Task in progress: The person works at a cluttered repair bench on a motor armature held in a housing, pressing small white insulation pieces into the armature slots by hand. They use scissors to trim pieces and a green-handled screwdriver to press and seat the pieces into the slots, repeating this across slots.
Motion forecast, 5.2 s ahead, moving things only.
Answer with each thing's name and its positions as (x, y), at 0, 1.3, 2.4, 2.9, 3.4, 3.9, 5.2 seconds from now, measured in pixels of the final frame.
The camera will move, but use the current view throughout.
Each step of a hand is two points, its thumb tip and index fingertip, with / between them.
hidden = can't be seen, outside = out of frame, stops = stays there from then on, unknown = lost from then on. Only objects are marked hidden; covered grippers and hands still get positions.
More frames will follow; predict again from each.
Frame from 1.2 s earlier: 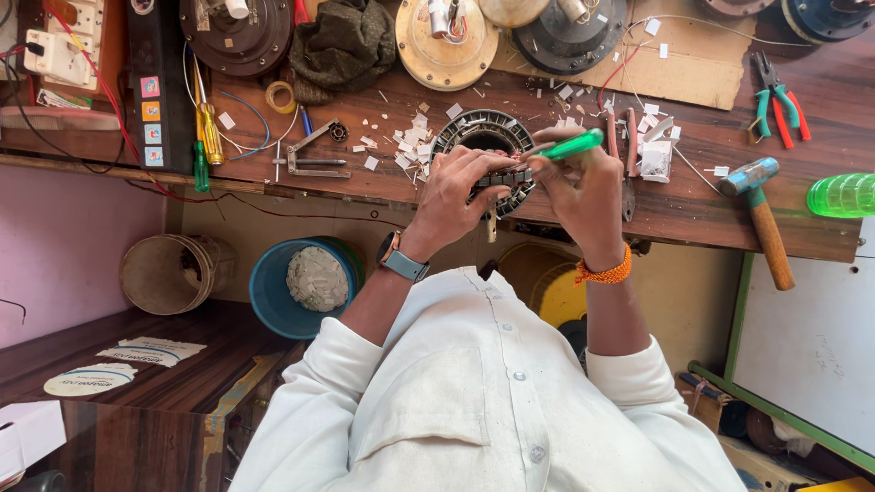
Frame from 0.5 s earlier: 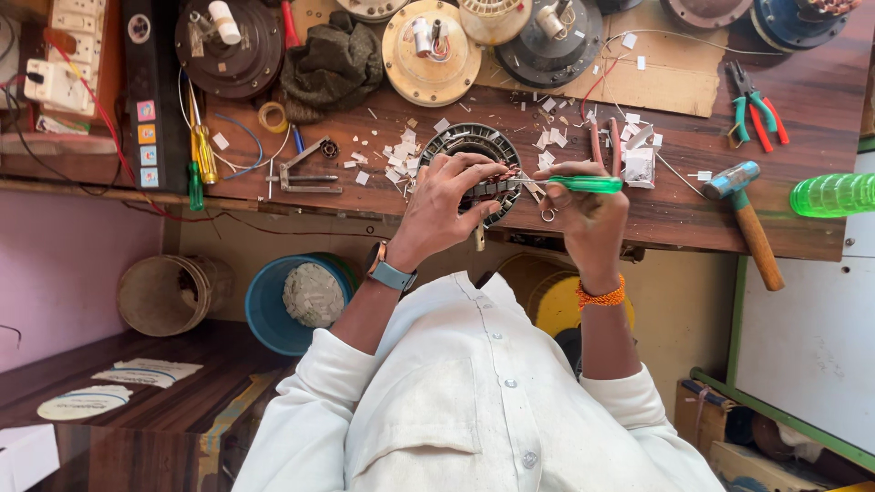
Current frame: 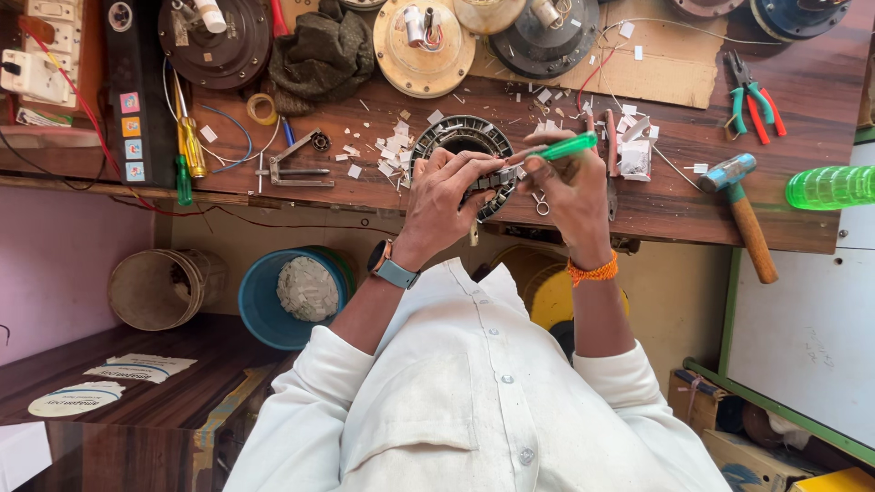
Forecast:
green-handled screwdriver: (558, 150) (496, 89) stops
metal scissors: (539, 197) hidden (533, 206) (536, 204) (559, 228) (473, 242) (551, 208)
small white insulation piece: hidden (354, 170) (336, 189) (369, 187) (411, 185) (453, 204) (472, 243)
left hand: (492, 197)/(502, 164) (407, 184)/(392, 147) (342, 172)/(336, 177) (356, 167)/(359, 156) (401, 188)/(407, 179) (446, 194)/(449, 191) (472, 249)/(469, 238)
right hand: (529, 160)/(529, 144) (520, 176)/(514, 173) (537, 202)/(546, 185) (529, 219)/(545, 194) (515, 278)/(516, 260) (479, 312)/(459, 283) (485, 247)/(491, 228)

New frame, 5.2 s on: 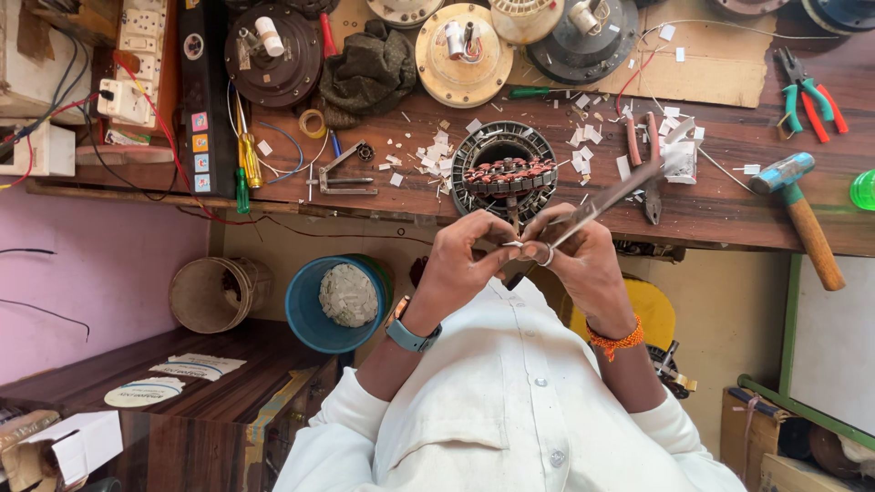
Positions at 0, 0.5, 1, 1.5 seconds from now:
metal scissors: (593, 209) (595, 236) (555, 236) (520, 249)
small white insulation piece: (513, 245) (522, 256) (511, 226) (502, 207)
left hand: (513, 251)/(510, 240) (516, 261)/(523, 254) (503, 220)/(506, 213) (495, 199)/(498, 197)
right hand: (526, 248)/(531, 230) (521, 253)/(531, 242) (527, 279)/(520, 253) (524, 318)/(503, 291)

